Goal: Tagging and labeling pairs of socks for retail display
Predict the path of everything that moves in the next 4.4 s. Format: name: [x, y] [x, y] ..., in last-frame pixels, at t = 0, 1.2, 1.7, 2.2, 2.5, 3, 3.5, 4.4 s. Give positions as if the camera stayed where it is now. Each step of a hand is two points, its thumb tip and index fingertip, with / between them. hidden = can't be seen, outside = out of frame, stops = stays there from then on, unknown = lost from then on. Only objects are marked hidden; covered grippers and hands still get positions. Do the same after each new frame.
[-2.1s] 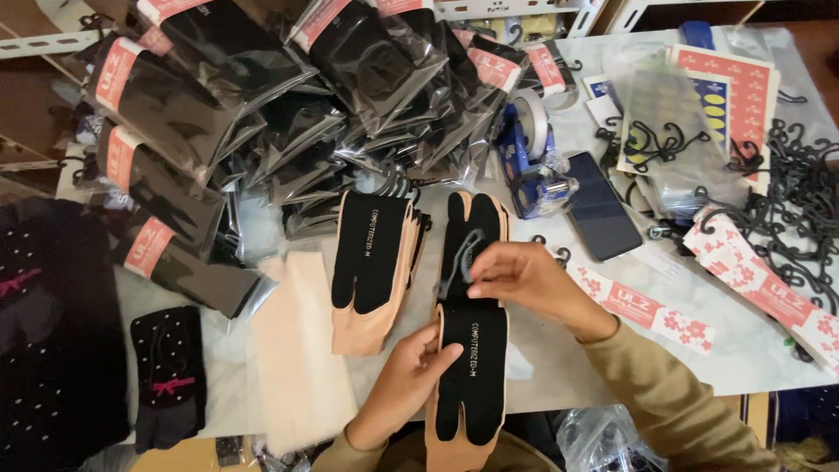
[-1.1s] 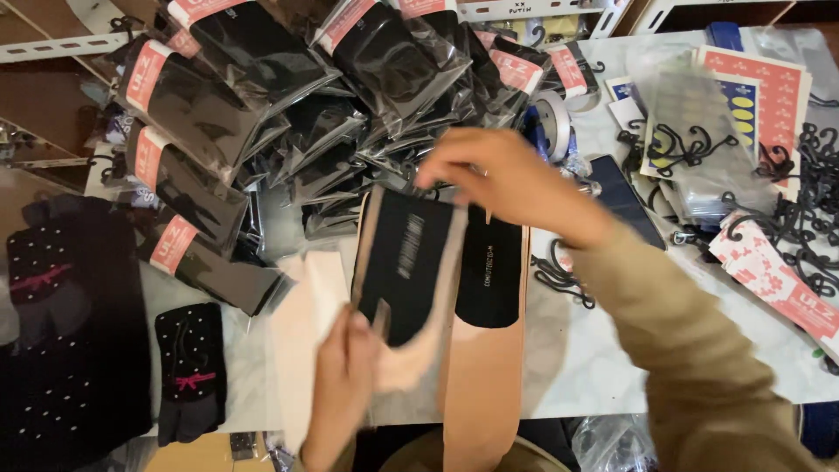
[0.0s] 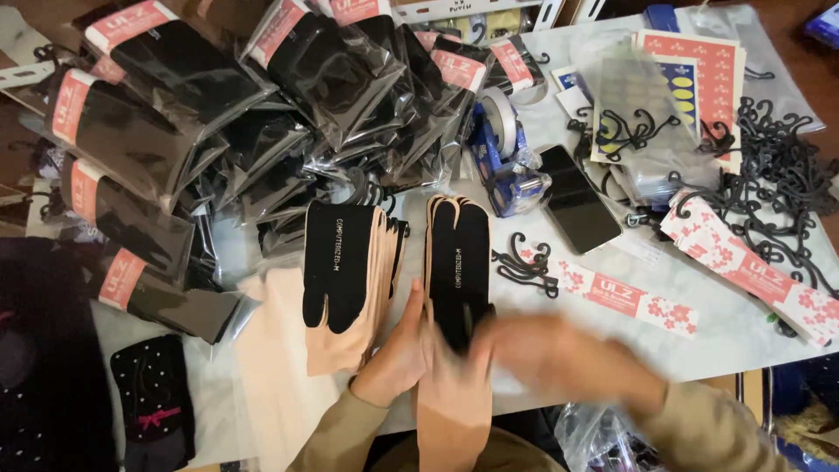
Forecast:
black and peach split-toe sock pair: [456, 361] [455, 385] [450, 362] [343, 286] [335, 286] stops
black and peach split-toe sock pair: [459, 262] [459, 262] [459, 262] [459, 262] [455, 297] [454, 372] [455, 384] [452, 381]
black plastic sock hanger: hidden [413, 304] [458, 278] [342, 203] hidden hidden hidden hidden
black plastic sock hanger: hidden hidden hidden hidden hidden [524, 269] [534, 266] [455, 311]
left hand: [414, 283]/[470, 292] [445, 349]/[410, 349] [418, 388]/[423, 389] [307, 322]/[280, 327] [453, 347]/[469, 330] [447, 308]/[463, 305] [465, 341]/[470, 324] [443, 353]/[410, 348]
right hand: [491, 363]/[474, 359] [435, 303]/[424, 308] [464, 265]/[445, 282] [380, 182]/[374, 170] [476, 223]/[484, 215] [476, 433]/[455, 433] [560, 260]/[544, 252] [463, 299]/[457, 315]

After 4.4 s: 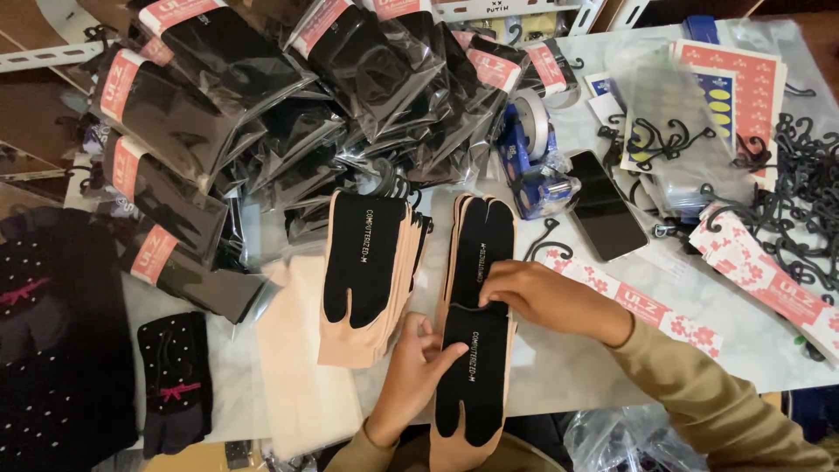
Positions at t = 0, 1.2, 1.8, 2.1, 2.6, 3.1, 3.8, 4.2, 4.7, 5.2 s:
black and peach split-toe sock pair: [472, 374] [352, 270] [352, 270] [352, 270] [352, 270] [352, 270] hidden hidden hidden hidden
black and peach split-toe sock pair: [481, 246] [480, 284] [474, 376] [476, 377] [476, 376] [479, 376] [347, 270] stops
black and peach split-toe sock pair: hidden hidden [486, 248] [486, 248] [486, 248] [486, 248] [486, 248] [486, 248] [485, 285] [477, 360]
black plastic sock hanger: [545, 243] [545, 243] [545, 243] [541, 252] [441, 285] [484, 308] [325, 171] hidden hidden hidden
left hand: [463, 345]/[430, 338] [480, 295]/[510, 299] [491, 332]/[487, 319] [488, 335]/[492, 321] [469, 340]/[438, 337] [475, 371]/[456, 342] [312, 310]/[315, 322] [311, 302]/[312, 316] [489, 309]/[519, 305] [479, 298]/[490, 296]
right hand: [488, 293]/[480, 309] [500, 221]/[504, 207] [528, 363]/[510, 360] [565, 251]/[563, 253] [451, 296]/[449, 296] [492, 293]/[484, 307] [321, 168]/[312, 175] [361, 245]/[344, 207] [517, 210]/[503, 211] [507, 421]/[486, 411]

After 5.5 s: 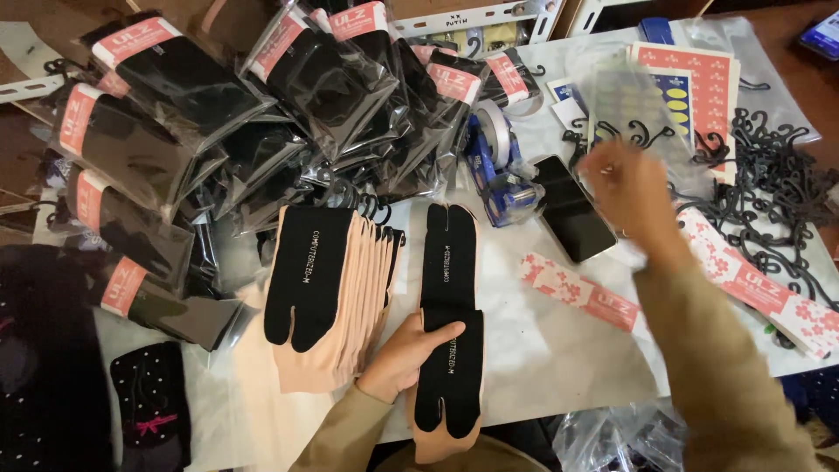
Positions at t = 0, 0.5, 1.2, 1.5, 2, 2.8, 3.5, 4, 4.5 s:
black and peach split-toe sock pair: [450, 378] [451, 377] [450, 371] [455, 368] [303, 286] [316, 289] stops
black and peach split-toe sock pair: [450, 260] [450, 260] [450, 260] [450, 260] [450, 260] [441, 293] [471, 423] [517, 342] [455, 295]
black plastic sock hanger: hidden [629, 118] [425, 303] [453, 302] [299, 200] hidden hidden hidden hidden
left hand: [462, 326]/[467, 311] [463, 328]/[466, 314] [439, 339]/[409, 339] [449, 373]/[431, 345] [258, 338]/[274, 348] [389, 361]/[352, 326] [474, 425]/[453, 435] [487, 452]/[479, 433] unknown
right hand: [591, 173]/[585, 174] [632, 130]/[636, 130] [442, 298]/[436, 305] [466, 292]/[455, 305] [311, 181]/[303, 197] [477, 231]/[472, 230] [495, 446]/[481, 383] [492, 263]/[500, 251] [440, 199]/[452, 187]

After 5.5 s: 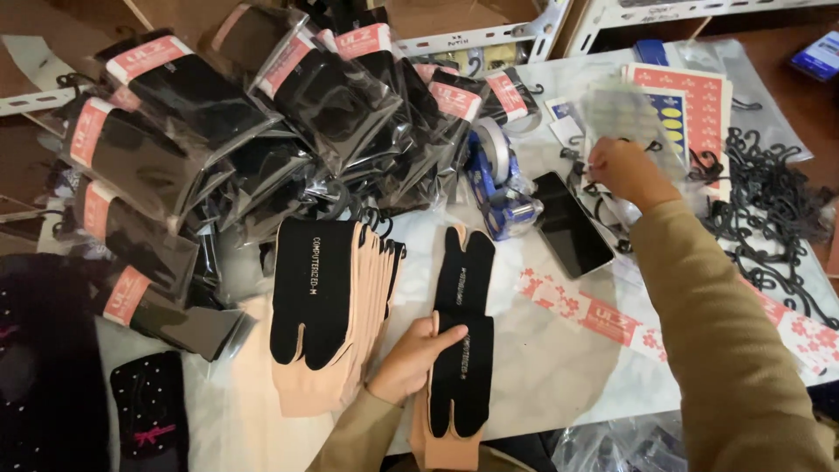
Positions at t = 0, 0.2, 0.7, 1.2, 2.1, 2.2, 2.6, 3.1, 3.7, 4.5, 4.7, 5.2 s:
black and peach split-toe sock pair: [461, 378] [464, 383] [463, 380] [464, 373] [309, 306] stops
black and peach split-toe sock pair: [464, 273] [464, 273] [464, 273] [464, 273] [464, 273] [443, 340] [438, 392] [498, 438] [458, 319] [468, 368] [474, 370] [474, 364]
black plastic sock hanger: [600, 157] [579, 144] [421, 302] [465, 306] hidden hidden hidden hidden hidden hidden hidden hidden
black plastic sock hanger: hidden hidden [632, 155] [632, 155] [632, 155] [632, 155] [632, 155] [632, 155] [632, 155] [632, 155] [631, 152] [545, 221]
left hand: [466, 326]/[450, 335] [470, 337]/[457, 343] [455, 346]/[423, 347] [454, 381]/[436, 373] [288, 385]/[259, 394] [364, 412]/[352, 413] [467, 348]/[443, 291] [491, 439]/[491, 394] outside/[476, 464] [466, 320]/[472, 327] [476, 328]/[482, 332] [473, 348]/[472, 337]
right hand: [591, 171]/[593, 165] [591, 172]/[580, 146] [431, 305]/[426, 302] [479, 297]/[472, 309] [489, 236]/[478, 230] [480, 238]/[479, 240] [508, 316]/[495, 304] [519, 445]/[497, 399] [440, 223]/[455, 214] [590, 253]/[563, 255] [638, 144]/[644, 142] [543, 244]/[543, 228]

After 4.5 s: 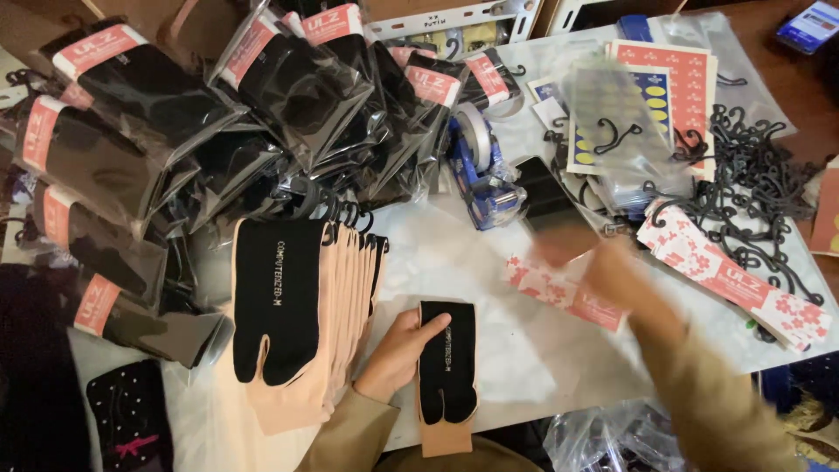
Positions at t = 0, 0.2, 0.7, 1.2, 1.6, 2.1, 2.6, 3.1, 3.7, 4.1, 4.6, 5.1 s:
black and peach split-toe sock pair: [447, 370] [454, 371] [455, 366] [451, 370] [444, 386] [221, 330] [242, 317] [251, 345] [477, 375] [487, 310] [482, 289] [482, 289]
stack of folded black and peach socks: [321, 321] [321, 321] [321, 321] [321, 321] [321, 321] [321, 321] [306, 315] [291, 344] [473, 375] [484, 321] [474, 290] [474, 290]
black plastic sock hanger: [616, 135] [613, 134] [524, 212] [445, 301] [464, 313] [261, 213] [287, 212] [291, 224] [452, 248] [471, 228] [469, 219] [469, 219]
left hand: [449, 315]/[456, 321] [460, 323]/[466, 327] [456, 344]/[456, 332] [446, 335]/[418, 336] [435, 404]/[438, 392] [215, 371]/[230, 370] [227, 364]/[236, 362] [232, 415]/[217, 380] [425, 395]/[395, 331] [464, 349]/[419, 288] [525, 306]/[501, 239] [506, 381]/[508, 367]
right hand: [573, 241]/[545, 245] [621, 126]/[626, 123] [523, 236]/[523, 219] [458, 296]/[455, 304] [471, 297]/[462, 309] [270, 206]/[257, 207] [277, 250]/[340, 249] [274, 326]/[289, 253] [493, 346]/[477, 256] [503, 291]/[503, 245] [542, 333]/[539, 280] [596, 312]/[592, 305]

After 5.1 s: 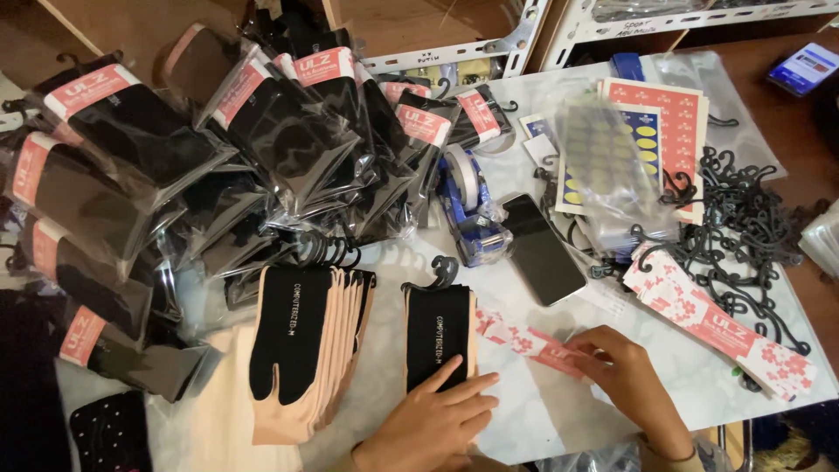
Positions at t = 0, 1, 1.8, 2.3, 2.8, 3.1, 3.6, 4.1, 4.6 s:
black and peach split-toe sock pair: [438, 351] [438, 351] [445, 359] [447, 398] [444, 405] [442, 406] [453, 410] [484, 396] [599, 170]
black plastic sock hanger: [443, 274] [443, 274] [447, 274] [456, 447] [455, 451] [455, 453] [461, 459] hidden hidden
pink floral ULZ label band: [561, 357] [451, 327] [446, 329] [451, 386] [449, 388] [449, 390] [455, 396] [494, 382] [618, 148]
small piece of clear tape: hidden hidden hidden hidden [480, 230] [492, 258] [463, 379] hidden hidden
left hand: [477, 437]/[480, 421] [385, 333]/[386, 317] [421, 333]/[414, 295] [418, 397]/[445, 388] [453, 413]/[442, 396] [452, 415]/[440, 401] [456, 414]/[444, 406] [399, 376]/[400, 361] [482, 400]/[497, 384]
right hand: [576, 359]/[572, 351] [526, 335]/[519, 313] [476, 338]/[477, 298] [489, 399]/[472, 391] [483, 231]/[479, 237] [495, 264]/[493, 260] [463, 389]/[478, 359] [523, 380]/[514, 367] [567, 357]/[572, 329]

